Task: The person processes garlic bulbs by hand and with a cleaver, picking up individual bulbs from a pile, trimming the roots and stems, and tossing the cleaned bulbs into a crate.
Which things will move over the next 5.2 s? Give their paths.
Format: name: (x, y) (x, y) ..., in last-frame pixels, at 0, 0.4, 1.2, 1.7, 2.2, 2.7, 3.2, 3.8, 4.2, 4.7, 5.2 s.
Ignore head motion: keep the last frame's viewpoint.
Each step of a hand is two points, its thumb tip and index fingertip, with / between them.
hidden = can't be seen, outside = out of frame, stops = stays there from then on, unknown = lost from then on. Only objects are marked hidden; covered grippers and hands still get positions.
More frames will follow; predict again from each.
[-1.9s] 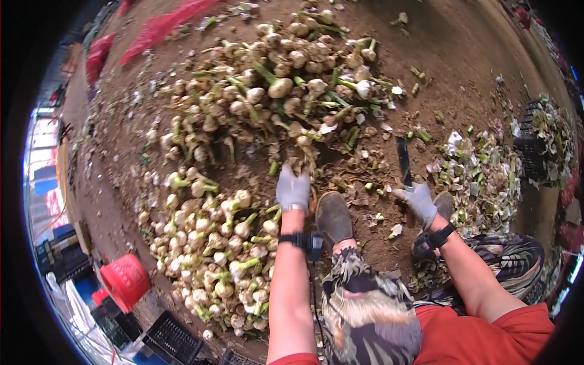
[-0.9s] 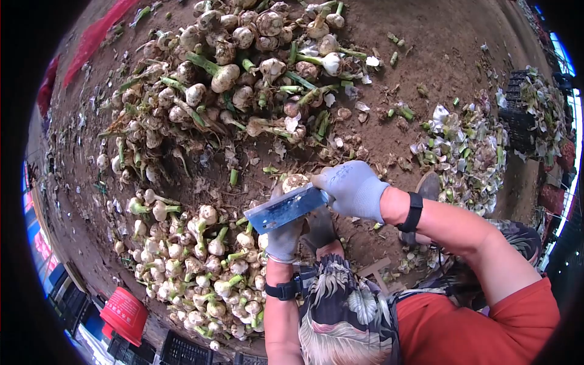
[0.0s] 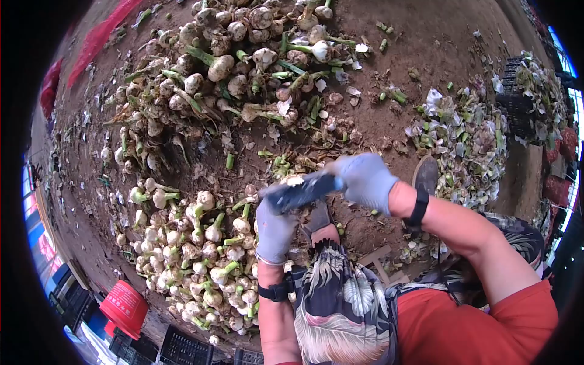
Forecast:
cleaver with wooden handle: (304, 193) (291, 176) (348, 103) (275, 147) (280, 190) (296, 150) (342, 114) (329, 94) (289, 126) (281, 183) (316, 137)
garlic bulb with stem: (250, 112) (250, 112) (259, 110) (262, 145) (277, 166) (279, 175) hidden hidden hidden hidden hidden
garlic bulb with stem: (288, 118) (288, 118) (288, 118) (288, 118) (288, 118) (288, 118) (288, 118) (305, 137) (291, 154) (283, 156) (291, 171)
left hand: (309, 211)/(285, 182) (308, 211)/(312, 195) (269, 117)/(275, 117) (287, 162)/(284, 147) (283, 180)/(279, 165) (298, 191)/(300, 173) (231, 223)/(215, 207) (289, 152)/(286, 137) (295, 166)/(277, 144) (295, 171)/(285, 152) (302, 178)/(292, 161)
right hand: (343, 181)/(333, 176) (328, 188)/(323, 182) (347, 140)/(351, 140) (308, 147)/(300, 136) (318, 165)/(307, 159) (328, 157)/(319, 151) (347, 151)/(353, 149) (322, 129)/(323, 124) (310, 144)/(307, 139) (322, 167)/(314, 159) (341, 148)/(336, 144)

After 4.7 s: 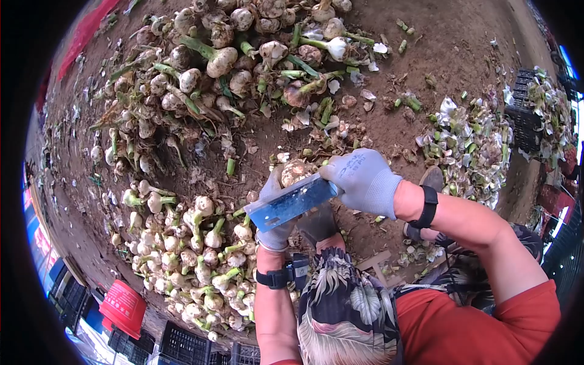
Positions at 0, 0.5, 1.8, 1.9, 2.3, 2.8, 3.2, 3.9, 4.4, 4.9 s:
cleaver with wooden handle: (292, 203) (328, 147) (327, 102) (318, 119) (293, 177) (289, 189) (299, 191) (308, 168) (333, 158) (343, 100)
garlic bulb with stem: (295, 173) (304, 192) hidden hidden hidden hidden hidden hidden hidden hidden
purplish garlic bulb with stem: (295, 94) (295, 94) (291, 121) (293, 128) (292, 150) (293, 160) (292, 167) (285, 184) (265, 242) hidden
garlic bulb with stem: (241, 83) (241, 83) (241, 83) (241, 83) (241, 83) (241, 83) (241, 83) (241, 83) (241, 83) (254, 90)
left hand: (309, 192)/(298, 168) (318, 203)/(305, 180) (307, 142)/(313, 133) (310, 149)/(311, 135) (297, 178)/(299, 165) (291, 187)/(292, 174) (299, 195)/(293, 177) (306, 211)/(312, 192) (268, 236)/(266, 217) (260, 102)/(250, 82)
right hand: (337, 186)/(329, 178) (355, 162)/(349, 156) (319, 136)/(318, 127) (325, 152)/(324, 141) (341, 161)/(332, 154) (337, 172)/(326, 162) (341, 169)/(329, 160) (350, 177)/(349, 173) (364, 175)/(365, 171) (344, 138)/(348, 133)

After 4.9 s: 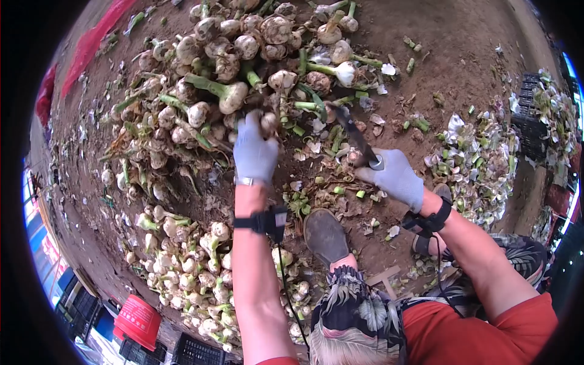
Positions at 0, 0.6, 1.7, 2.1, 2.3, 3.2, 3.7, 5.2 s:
cleaver with wooden handle: (354, 134) (296, 206) (313, 190) (295, 195) (334, 190) (356, 85) (321, 121) (334, 147)
garlic bulb with stem: (265, 123) (301, 183) (299, 215) (300, 215) (254, 231) hidden hidden hidden
garlic bulb with stem: (282, 80) (282, 80) (282, 80) (282, 80) (282, 80) (284, 86) (299, 184) (303, 212)
left hand: (271, 136)/(260, 115) (316, 209)/(296, 187) (318, 229)/(298, 204) (320, 230)/(322, 225) (279, 239)/(283, 233) (290, 123)/(278, 114) (316, 196)/(305, 173) (284, 223)/(277, 198)
right hand: (356, 173)/(359, 166) (335, 193)/(330, 182) (352, 195)/(345, 188) (336, 205)/(334, 196) (375, 200)/(378, 197) (345, 130)/(345, 129) (323, 178)/(318, 167) (327, 209)/(320, 202)

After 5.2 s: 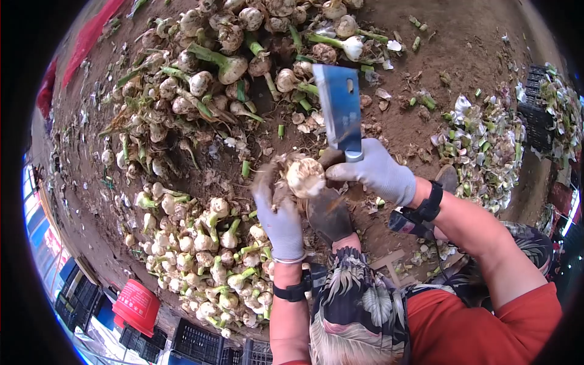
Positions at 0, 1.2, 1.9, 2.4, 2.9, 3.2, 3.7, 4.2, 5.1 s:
cleaver with wooden handle: (339, 109) (363, 93) (303, 177) (336, 148) (286, 178) (376, 119) (443, 78) (428, 69) (306, 201)
garlic bulb with stem: (287, 80) (286, 72) (308, 147) (304, 185) (299, 185) (213, 216) hidden hidden hidden
pinkish garlic bulb with stem: (331, 82) (331, 82) (331, 82) (331, 82) (331, 82) (331, 82) (331, 82) (327, 76) (310, 169)
left hand: (285, 192)/(279, 165) (294, 91)/(273, 80) (319, 174)/(299, 149) (316, 188)/(298, 161) (304, 188)/(306, 176) (226, 207)/(200, 198) (339, 99)/(321, 81) (336, 101)/(348, 78) (309, 193)/(313, 180)
right hand: (331, 173)/(324, 168) (364, 135)/(367, 132) (349, 159)/(339, 148) (369, 158)/(362, 146) (324, 176)/(321, 165) (370, 158)/(371, 153) (418, 106)/(415, 107) (403, 100)/(400, 99) (354, 184)/(344, 171)

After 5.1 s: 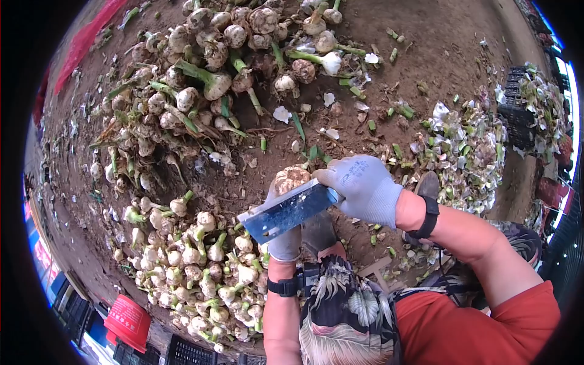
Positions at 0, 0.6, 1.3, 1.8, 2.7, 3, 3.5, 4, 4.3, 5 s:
cleaver with wooden handle: (288, 211) (339, 121) (350, 136) (384, 81) (311, 150) (335, 112) (333, 179) (328, 126) (325, 133) (325, 135)
pinkish garlic bulb with stem: (292, 181) (309, 199) hidden hidden hidden hidden hidden hidden hidden hidden
garlic bulb with stem: (285, 85) (285, 85) (285, 85) (313, 100) (302, 189) (319, 174) (261, 206) hidden hidden hidden
handful of small garlic bulbs: hidden hidden hidden hidden hidden hidden hidden (196, 157) (209, 173) (224, 186)
left hand: (292, 204)/(295, 192) (297, 205)/(298, 176) (228, 223)/(216, 208) (315, 112)/(305, 96) (307, 192)/(299, 171) (293, 184)/(291, 158) (274, 212)/(271, 198) (198, 152)/(172, 151) (210, 176)/(194, 167) (215, 188)/(200, 182)
right hand: (333, 193)/(323, 180) (330, 171)/(322, 164) (356, 169)/(361, 166) (349, 116)/(345, 108) (350, 162)/(342, 155) (323, 159)/(317, 160) (351, 188)/(355, 183) (333, 163)/(339, 158) (329, 168)/(334, 161) (326, 175)/(330, 168)

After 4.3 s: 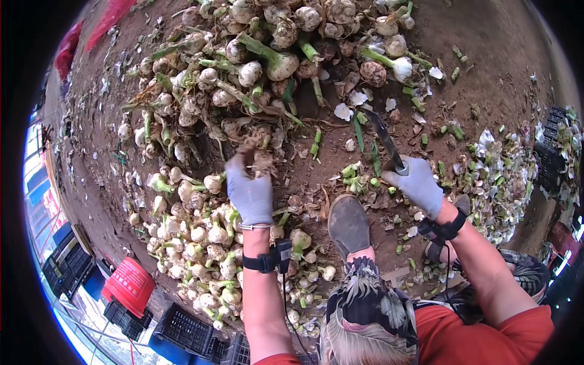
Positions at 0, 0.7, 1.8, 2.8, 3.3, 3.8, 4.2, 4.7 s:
cleaver with wooden handle: (383, 139) (385, 142) (403, 138) (397, 141) stops
handful of small garlic bulbs: (258, 157) (269, 172) (274, 119) (283, 187) (342, 185) (348, 158) (344, 159) (323, 164)
small garlic bulb with dry stem: hidden hidden hidden (161, 177) (161, 177) (162, 176) (154, 182) (300, 168)
left hand: (259, 160)/(243, 148) (260, 173)/(244, 164) (286, 128)/(278, 109) (267, 189)/(270, 177) (314, 197)/(301, 166) (171, 195)/(154, 179) (163, 186)/(149, 185) (341, 191)/(322, 156)
right hand: (384, 177)/(388, 170) (382, 183)/(385, 177) (411, 165)/(418, 155) (301, 185)/(298, 167) (358, 150)/(334, 142) (359, 137)/(334, 131) (346, 142)/(327, 132) (344, 189)/(323, 170)

